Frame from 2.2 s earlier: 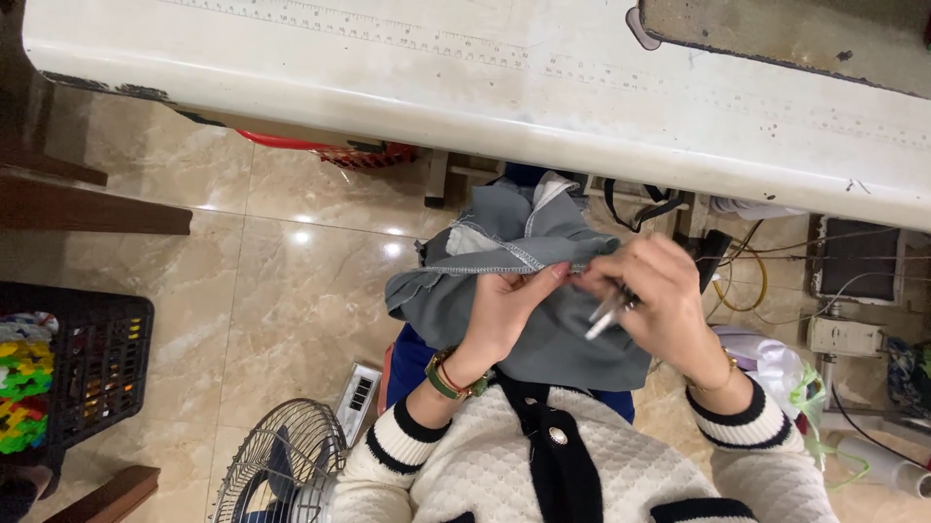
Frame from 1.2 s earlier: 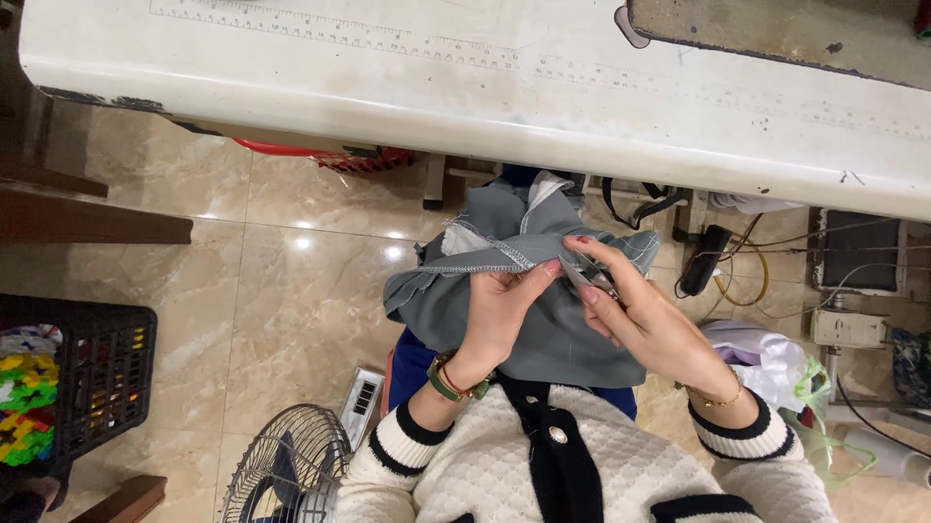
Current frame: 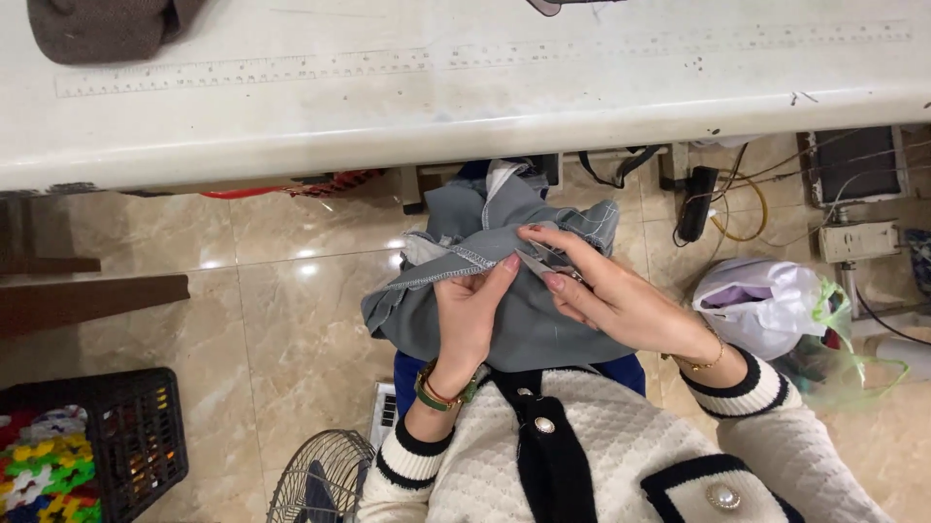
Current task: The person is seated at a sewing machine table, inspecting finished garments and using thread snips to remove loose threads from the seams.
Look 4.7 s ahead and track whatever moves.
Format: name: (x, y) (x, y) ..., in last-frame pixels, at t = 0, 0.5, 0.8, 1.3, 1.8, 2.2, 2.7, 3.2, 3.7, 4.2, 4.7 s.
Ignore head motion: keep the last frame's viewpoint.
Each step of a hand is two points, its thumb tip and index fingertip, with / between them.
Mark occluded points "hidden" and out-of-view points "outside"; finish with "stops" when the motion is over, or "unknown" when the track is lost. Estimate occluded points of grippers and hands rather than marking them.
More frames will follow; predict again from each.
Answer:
metal thread snips: (550, 263) (568, 264) (551, 267) (518, 284) (567, 250) (530, 263) (598, 230) (591, 235) (567, 244) (557, 248) (575, 236)
left hand: (516, 256)/(510, 239) (521, 254)/(514, 235) (519, 265)/(517, 258) (516, 263)/(516, 291) (519, 251)/(517, 280) (513, 260)/(513, 273) (522, 260)/(518, 281) (524, 257)/(515, 254) (522, 256)/(512, 249) (523, 257)/(514, 251) (529, 255)/(520, 254)
right hand: (553, 270)/(521, 232) (547, 269)/(537, 242) (539, 256)/(534, 251) (534, 253)/(539, 262) (537, 248)/(537, 240) (539, 246)/(531, 246) (555, 241)/(559, 236) (556, 240)/(563, 236) (558, 262)/(581, 229) (553, 261)/(572, 240) (556, 267)/(559, 215)

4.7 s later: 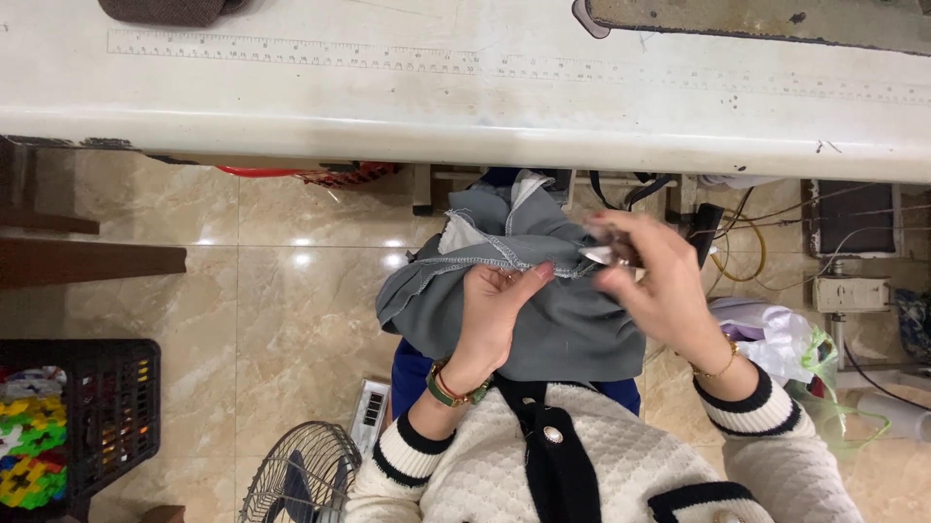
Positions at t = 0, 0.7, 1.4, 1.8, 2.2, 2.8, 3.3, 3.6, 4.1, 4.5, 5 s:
metal thread snips: (608, 251) (606, 282) (597, 246) (586, 253) (625, 216) (610, 245) (612, 231) (643, 210) (593, 279) (616, 280) (561, 291)
left hand: (556, 266)/(547, 263) (549, 269)/(541, 269) (545, 263)/(552, 258) (549, 260)/(555, 258) (536, 272)/(551, 271) (554, 255)/(559, 240) (564, 264)/(553, 246) (547, 255)/(553, 255) (547, 253)/(554, 259) (549, 252)/(553, 266) (545, 245)/(542, 273)
right hand: (588, 279)/(593, 229) (562, 278)/(567, 244) (558, 239)/(554, 242) (559, 256)/(557, 239) (598, 211)/(590, 201) (578, 256)/(571, 233) (579, 239)/(571, 222) (634, 227)/(605, 220) (596, 296)/(578, 259) (585, 279)/(579, 260) (564, 271)/(572, 268)

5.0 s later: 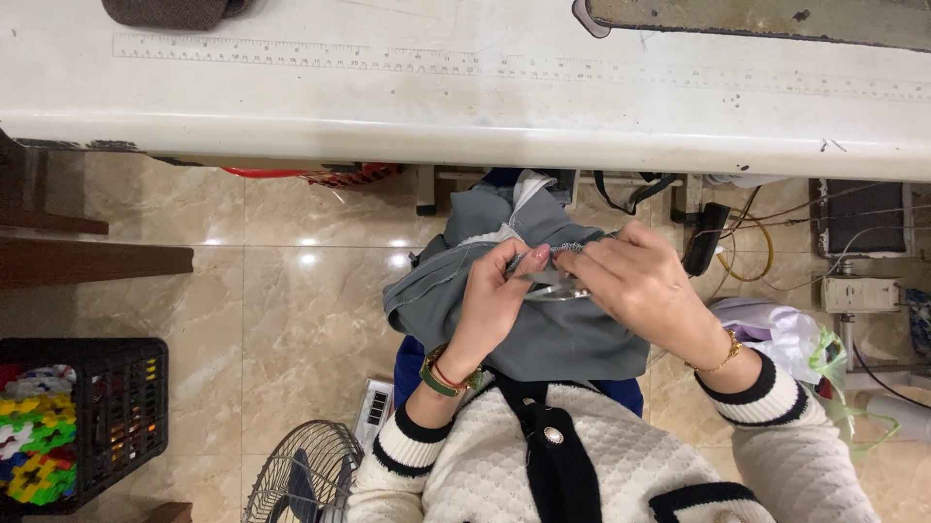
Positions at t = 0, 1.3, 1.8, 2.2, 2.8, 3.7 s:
gray garment: (519, 283) (518, 283) (552, 284) (503, 299) (495, 307) (495, 307)
metal thread snips: (560, 292) (620, 242) (756, 166) (632, 308) (542, 294) (535, 267)
brown garment: (169, 13) (169, 13) outside outside outside outside
left hand: (544, 245)/(541, 274) (532, 240)/(543, 257) (417, 290)/(418, 296) (352, 291)/(353, 272) outside outside
right hand: (563, 272)/(571, 269) (610, 252)/(619, 241) (708, 189)/(696, 195) (631, 332)/(595, 313) (515, 302)/(498, 294) (522, 278)/(507, 269)

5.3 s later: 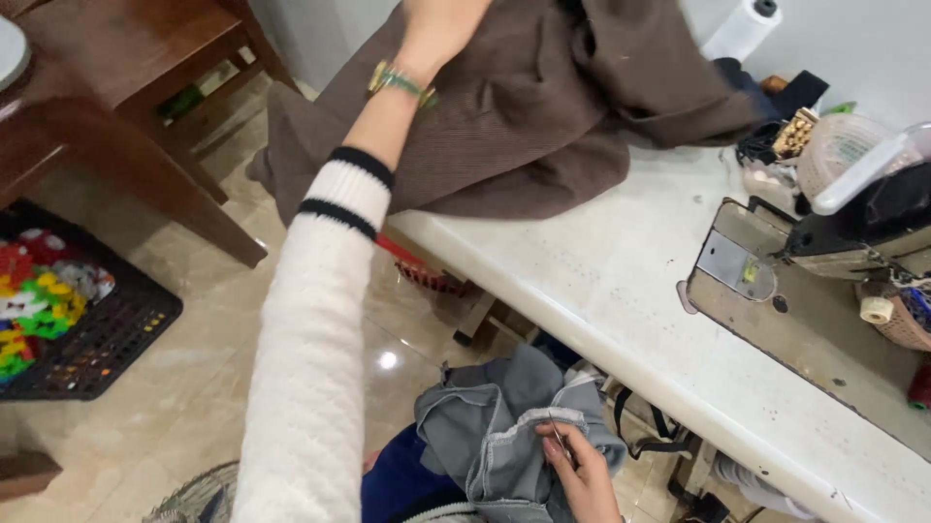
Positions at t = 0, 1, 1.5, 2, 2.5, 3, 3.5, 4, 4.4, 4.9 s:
metal thread snips: (561, 442) (544, 441) (516, 370) (566, 365) (547, 381) (610, 279) (745, 277) (876, 274) (776, 417) (760, 398)
brown garment: (509, 123) (474, 147) (464, 188) (475, 184) (474, 192) (503, 219) (564, 187) (593, 205) (547, 261) (549, 272)
left hand: (465, 4)/outside (310, 262)/(318, 292) (486, 384)/(466, 392) (404, 303)/(411, 288) (351, 187)/(353, 185) (525, 297)/(539, 284) (437, 142)/(459, 120) (480, 185)/(494, 134) (380, 324)/(415, 294) (433, 309)/(462, 291)
right hand: (548, 438)/(538, 432) (536, 444)/(518, 438) (482, 375)/(505, 331) (540, 351)/(538, 336) (514, 373)/(532, 352) (590, 265)/(592, 231) unknown

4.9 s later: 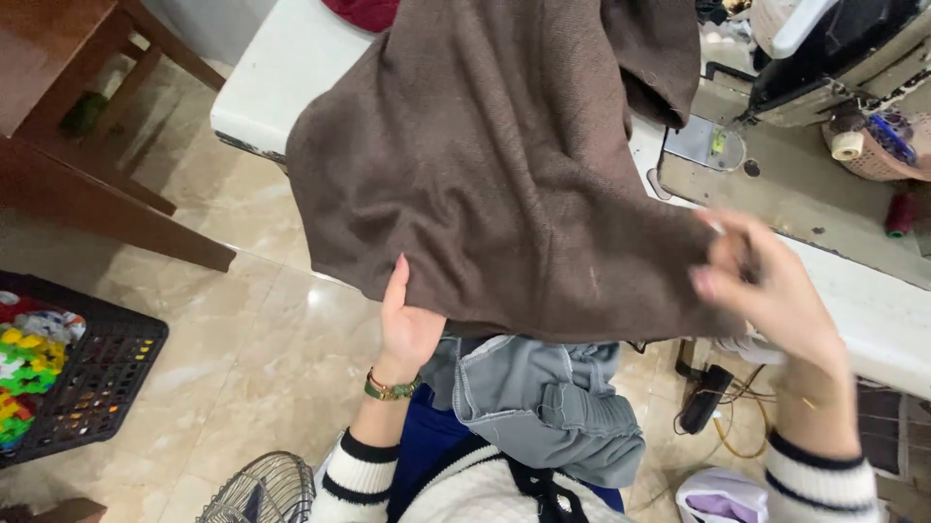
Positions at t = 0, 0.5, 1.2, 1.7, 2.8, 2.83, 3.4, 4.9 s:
metal thread snips: (745, 261) (745, 275) (745, 294) (589, 326) (560, 312) (560, 312) (559, 311) (563, 318)
brown garment: (509, 189) (532, 158) (562, 174) (552, 190) stops
left hand: (402, 259)/(428, 234) (420, 224)/(447, 202) (468, 273)/(475, 261) (525, 301)/(531, 294) (524, 306)/(527, 298) (524, 307)/(527, 299) (530, 307)/(535, 297) (535, 306)/(539, 300)
right hand: (689, 274)/(691, 207) (645, 7)/outside (726, 278)/(684, 266) (599, 345)/(572, 323) (559, 324)/(553, 282) (559, 324)/(553, 282) (556, 322)/(555, 280) (566, 330)/(561, 288)

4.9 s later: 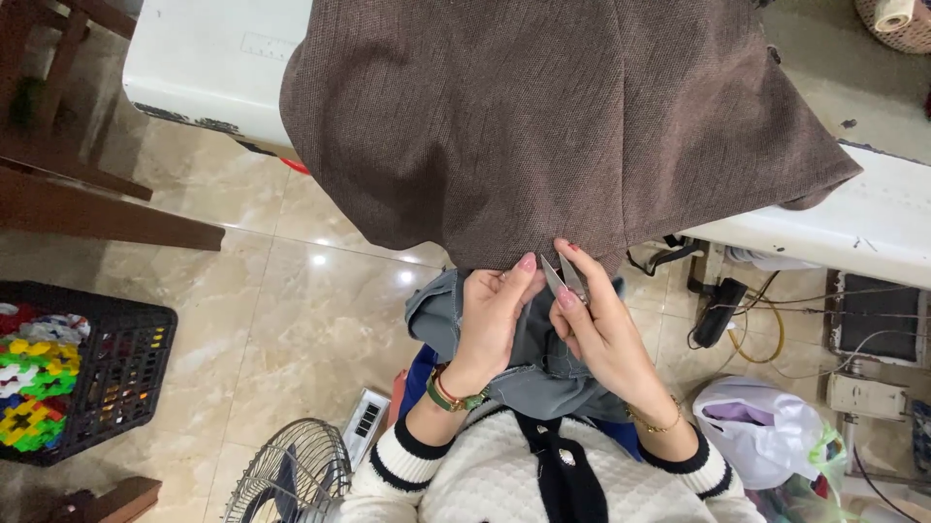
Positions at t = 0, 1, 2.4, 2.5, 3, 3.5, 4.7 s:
metal thread snips: (564, 279) (567, 280) (574, 269) (574, 266) (589, 274) (616, 248) (588, 251)
left hand: (533, 265)/(537, 256) (531, 264)/(537, 262) (529, 264)/(539, 267) (530, 261)/(539, 268) (549, 278)/(545, 264) (525, 225)/(523, 201) (538, 227)/(545, 227)
right hand: (569, 293)/(559, 244) (571, 294)/(560, 244) (574, 290)/(582, 242) (574, 287)/(583, 240) (555, 277)/(567, 226) (580, 231)/(583, 237) (586, 261)/(604, 221)

